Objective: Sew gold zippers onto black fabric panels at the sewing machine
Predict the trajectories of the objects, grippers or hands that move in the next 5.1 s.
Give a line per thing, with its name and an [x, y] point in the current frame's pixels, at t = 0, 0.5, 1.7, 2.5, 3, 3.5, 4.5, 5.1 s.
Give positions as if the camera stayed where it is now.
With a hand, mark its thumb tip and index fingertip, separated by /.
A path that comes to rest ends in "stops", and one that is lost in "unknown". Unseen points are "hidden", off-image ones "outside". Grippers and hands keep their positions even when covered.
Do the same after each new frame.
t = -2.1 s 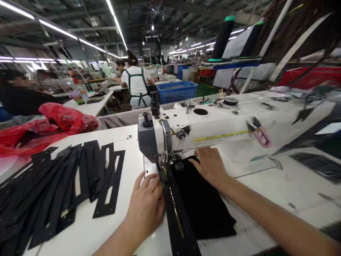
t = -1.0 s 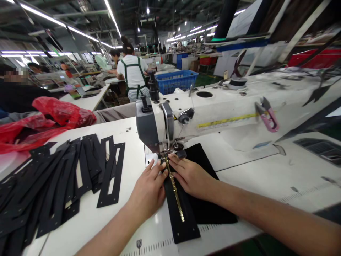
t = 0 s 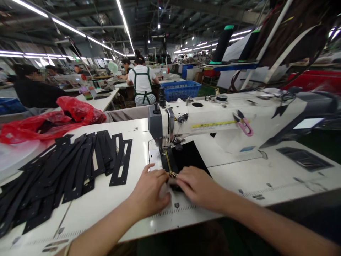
black fabric panel with gold zipper: [182, 167] [185, 171] [181, 158] [180, 157] [181, 157] [185, 155] [183, 150] [184, 147]
left hand: [168, 191]/[171, 181] [166, 188]/[173, 185] [163, 164]/[168, 165] [160, 163]/[168, 162] [161, 163]/[168, 163] [162, 168]/[168, 167] [161, 162]/[166, 160] [162, 156]/[165, 156]
right hand: [178, 180]/[179, 187] [177, 197]/[171, 192] [173, 159]/[166, 159] [169, 154]/[170, 154] [170, 154]/[169, 154] [170, 171]/[165, 165] [174, 162]/[167, 160] [171, 156]/[164, 156]

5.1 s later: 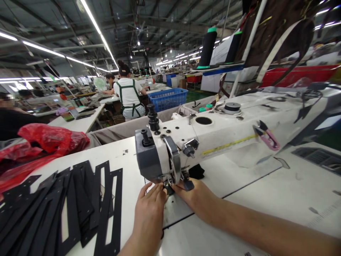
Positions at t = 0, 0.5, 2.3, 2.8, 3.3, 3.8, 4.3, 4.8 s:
black fabric panel with gold zipper: [192, 173] [191, 172] hidden [200, 196] [206, 212] [202, 215] [203, 215] [200, 211]

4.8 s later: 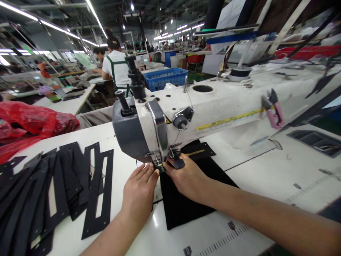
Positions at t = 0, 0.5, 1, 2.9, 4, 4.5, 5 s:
black slotted zipper facing strip: [99, 193] [99, 193] [99, 193] [99, 193] hidden hidden [128, 189]

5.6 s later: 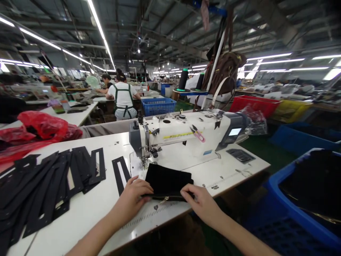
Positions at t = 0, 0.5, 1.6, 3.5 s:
black fabric panel with gold zipper: [168, 183] [187, 198] [172, 187] [168, 178]
left hand: [149, 195]/[154, 194] [156, 189]/[155, 198] [164, 208]/[152, 174] unknown
right hand: [183, 191]/[182, 198] [183, 158]/[182, 164] [173, 162]/[175, 164] [156, 179]/[156, 184]

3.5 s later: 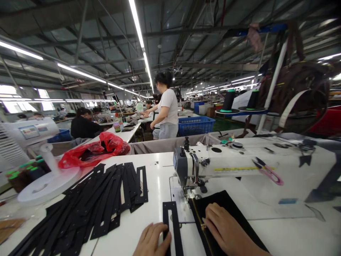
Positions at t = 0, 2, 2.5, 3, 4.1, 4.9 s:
black fabric panel with gold zipper: [224, 224] [226, 229] [223, 231] [231, 242] [227, 237] [219, 221]
black slotted zipper facing strip: hidden [192, 219] [190, 223] [202, 237] [203, 238] [194, 226]
right hand: [206, 220]/[206, 226] [205, 236]/[198, 203] [207, 233]/[200, 203] [209, 226]/[198, 204] [211, 227]/[195, 206] [202, 215]/[192, 195]

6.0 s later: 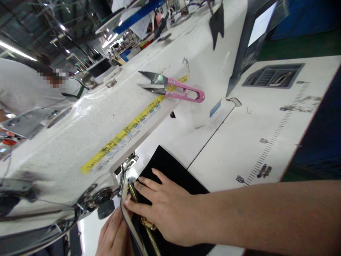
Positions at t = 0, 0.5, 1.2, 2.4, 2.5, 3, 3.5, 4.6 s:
black fabric panel with gold zipper: [168, 196] [168, 196] [168, 210] [168, 215] [169, 216] [171, 212] [166, 206] [161, 205]
black slotted zipper facing strip: [132, 229] [140, 228] [150, 240] [153, 243] [153, 244] [155, 245] [148, 236] [140, 235]
right hand: [147, 224]/[126, 202] [147, 220]/[131, 196] [152, 213]/[132, 212] [153, 214]/[131, 214] [153, 214]/[132, 213] [154, 213]/[131, 210] [145, 211]/[126, 211] outside

